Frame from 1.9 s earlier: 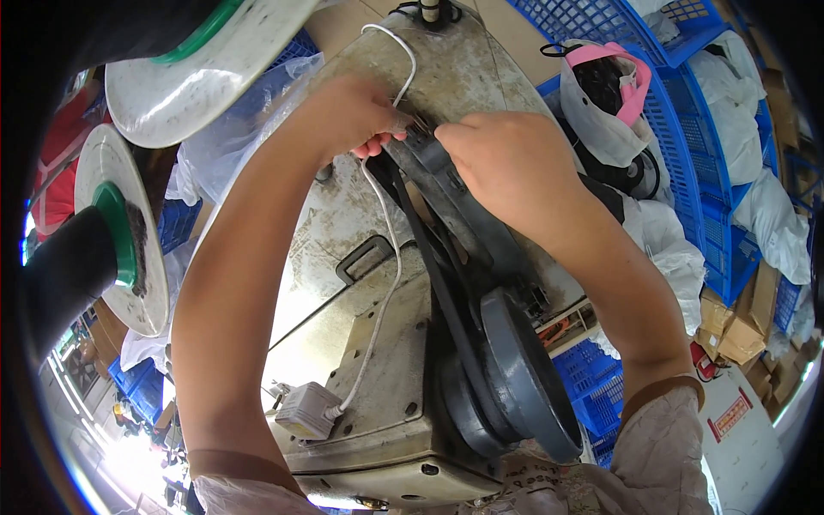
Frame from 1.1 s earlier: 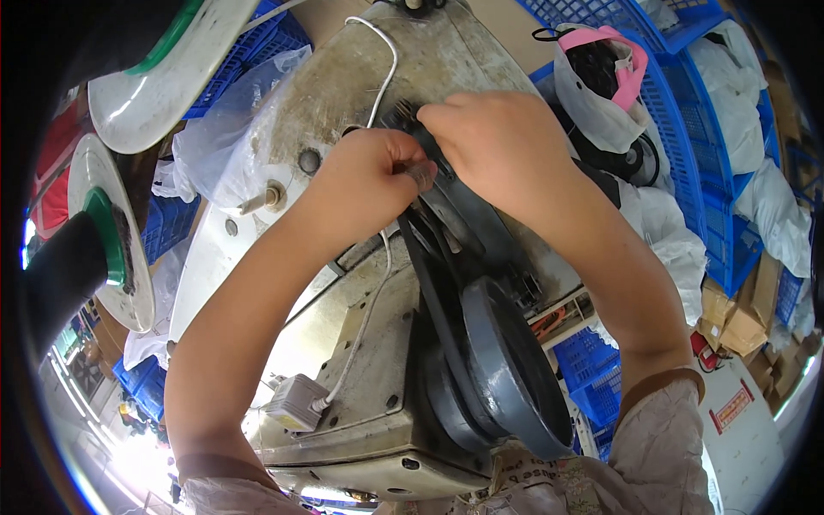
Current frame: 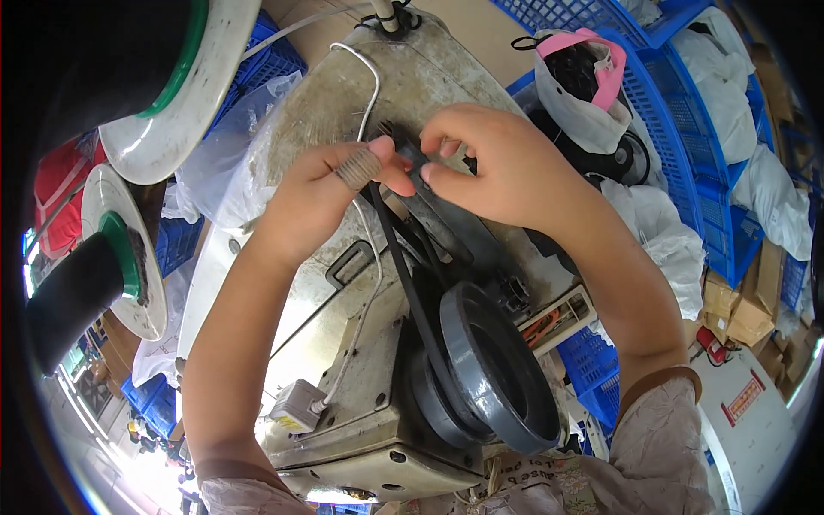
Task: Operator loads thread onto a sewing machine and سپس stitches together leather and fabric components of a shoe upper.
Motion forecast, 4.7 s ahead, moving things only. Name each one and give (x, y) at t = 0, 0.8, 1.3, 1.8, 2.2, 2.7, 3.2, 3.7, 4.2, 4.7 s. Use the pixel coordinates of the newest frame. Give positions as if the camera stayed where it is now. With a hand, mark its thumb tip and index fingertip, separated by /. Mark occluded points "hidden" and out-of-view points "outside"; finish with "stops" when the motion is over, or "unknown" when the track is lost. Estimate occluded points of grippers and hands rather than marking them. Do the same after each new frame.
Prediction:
thin black thread: (416, 157) (404, 166) (403, 155) (405, 153) (406, 150) (407, 147) (408, 145) (398, 135) stops
left hand: (384, 140)/(403, 189) (386, 177)/(388, 166) (366, 164)/(368, 159) (369, 160)/(374, 155) (374, 158)/(375, 152) (376, 154)/(379, 149) (378, 150)/(383, 145) stops
right hand: (440, 177)/(436, 144) (428, 175)/(429, 166) (442, 160)/(443, 150) (444, 156)/(443, 146) (444, 156)/(443, 146) (443, 155)/(442, 147) (443, 152)/(442, 147) (422, 139)/(425, 126) (409, 138)/(417, 135) (415, 137)/(419, 129)

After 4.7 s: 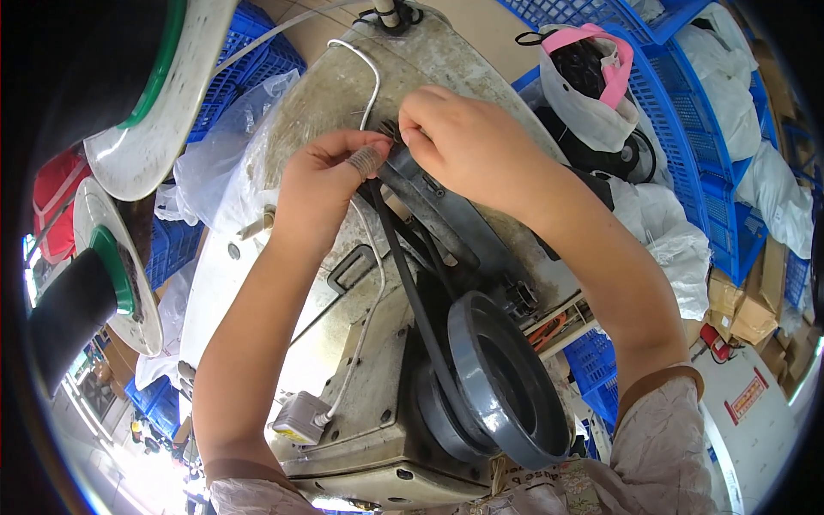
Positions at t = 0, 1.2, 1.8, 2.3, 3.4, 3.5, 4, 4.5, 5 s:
thin black thread: (397, 140) (443, 189) (440, 236) (452, 252) (472, 216) (484, 212) (466, 234) hidden hidden
left hand: (382, 152)/(385, 142) (403, 192)/(415, 178) (440, 276)/(448, 266) (417, 244)/(423, 227) (342, 12)/(382, 51) (369, 21)/(403, 52) (351, 163)/(328, 108) (324, 267)/(312, 211) (428, 490)/(426, 482)
right hand: (417, 138)/(421, 129) (470, 198)/(471, 188) (444, 229)/(428, 218) (489, 267)/(487, 259) (557, 311)/(546, 309) (557, 309)/(548, 306) (545, 308)/(537, 289) (543, 343)/(544, 313) (496, 448)/(501, 435)

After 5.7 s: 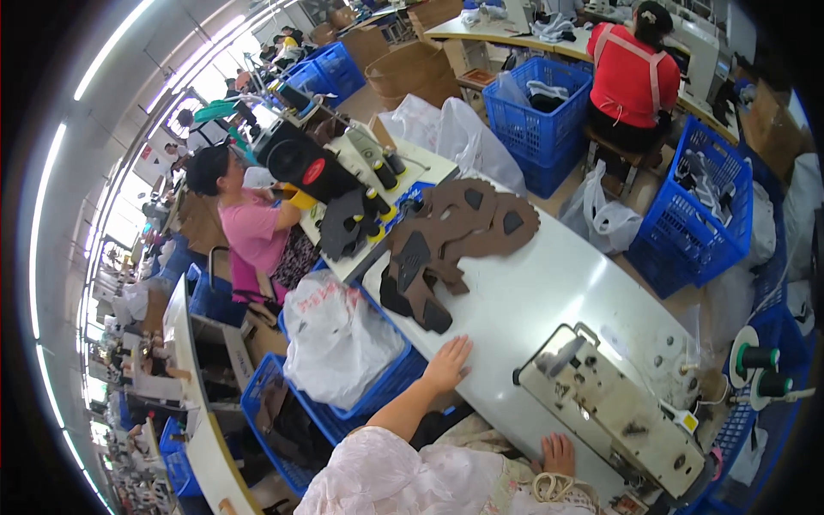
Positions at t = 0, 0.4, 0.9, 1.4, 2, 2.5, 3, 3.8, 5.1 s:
brown leather shoe upper with black patches: (418, 257) (418, 257) (418, 257) (442, 248) (428, 202) (451, 379) (503, 392) (502, 396) (516, 403)
left hand: (469, 369)/(471, 343) (468, 365)/(472, 344) (445, 273)/(449, 268) (459, 263)/(465, 245) (359, 175)/(392, 162) (464, 429)/(473, 375) (554, 422)/(558, 388) (540, 387)/(556, 360) (501, 373)/(534, 373)
right hand: (534, 463)/(544, 441) (534, 466)/(548, 445) (552, 444)/(566, 439) (544, 439)/(560, 436) (492, 375)/(514, 359) (478, 445)/(499, 426) (527, 442)/(557, 439) (537, 434)/(566, 427) (555, 442)/(584, 434)

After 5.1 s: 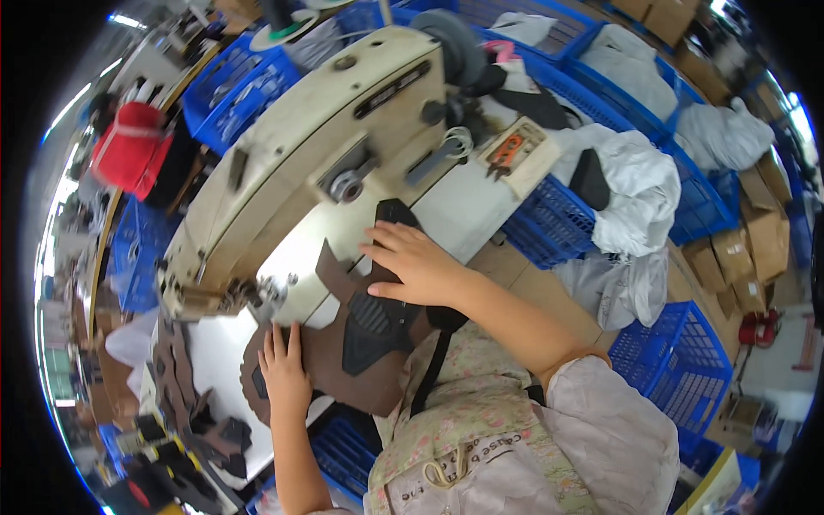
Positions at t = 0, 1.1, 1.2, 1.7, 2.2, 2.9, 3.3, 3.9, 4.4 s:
black fabric piece: (534, 108) (527, 134) (466, 255) (309, 296) (309, 299) (302, 295) stops
left hand: (297, 366)/(293, 324) (301, 362)/(289, 325) (312, 353)/(296, 315) (315, 343)/(302, 310) (315, 339)/(302, 305) (301, 325)/(290, 295) stops
right hand: (375, 293)/(366, 248) (543, 172)/(539, 131) (504, 300)/(463, 223) (329, 307)/(320, 286) (332, 306)/(322, 290) (321, 288)/(313, 278) (321, 292)/(309, 281) stops

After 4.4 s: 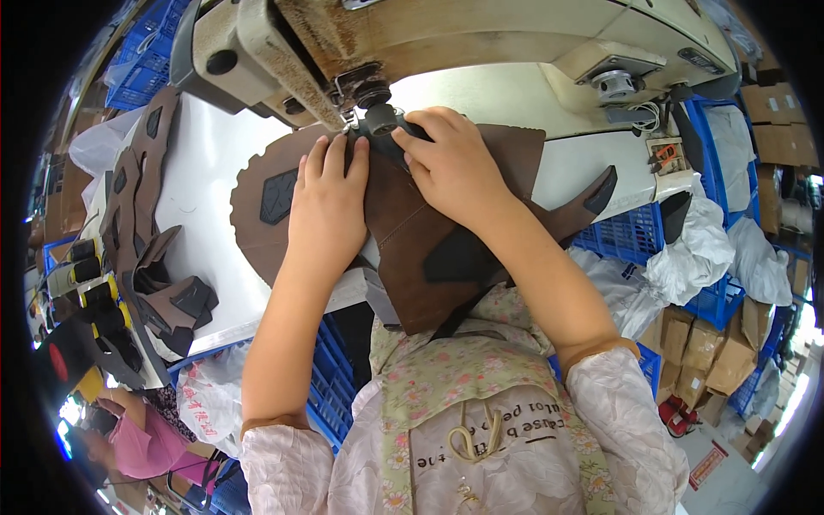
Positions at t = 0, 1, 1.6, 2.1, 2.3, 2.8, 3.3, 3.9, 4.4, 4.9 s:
brown leather shoe upper with black patches: (399, 219) (391, 215) (382, 212) (364, 211) (357, 201) (349, 195) (348, 184) (356, 170) stops
black fabric piece: (393, 142) (398, 148) (399, 146) (388, 150) (382, 148) (379, 146) (379, 139) (388, 114) stops
left hand: (348, 189)/(359, 141) (329, 200)/(349, 151) (345, 181)/(337, 147) (343, 178)/(332, 139) (333, 169)/(329, 133) (325, 188)/(316, 154) (330, 178)/(319, 145) (333, 158)/(317, 135) (332, 143)/(316, 121) (329, 130)/(319, 118)
right hand: (412, 157)/(401, 136) (423, 164)/(401, 142) (430, 168)/(406, 145) (408, 179)/(387, 149) (398, 178)/(380, 148) (399, 195)/(388, 162) (399, 185)/(388, 153) (401, 150)/(392, 133) (398, 135)/(402, 128) (397, 139)/(397, 124)

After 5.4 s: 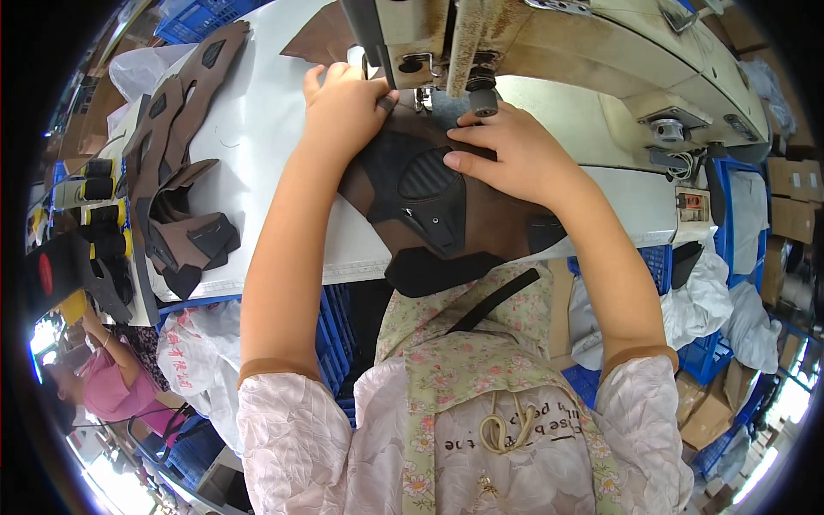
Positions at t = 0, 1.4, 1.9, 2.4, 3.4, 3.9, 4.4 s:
brown leather shoe upper with black patches: (418, 148) (431, 150) (408, 167) (405, 164) (399, 160) (399, 156) (397, 150)
black fabric piece: (453, 108) (479, 96) (478, 95) (483, 100) (484, 92) stops
left hand: (388, 96)/(383, 89) (387, 131)/(371, 112) (386, 148)/(366, 107) (428, 174)/(422, 129) (410, 166)/(434, 139) (402, 164)/(430, 143) (403, 155)/(430, 136)
right hand: (452, 164)/(459, 136) (462, 136)/(470, 127) (437, 161)/(456, 134) (457, 171)/(455, 134) (482, 143)/(460, 125) stops

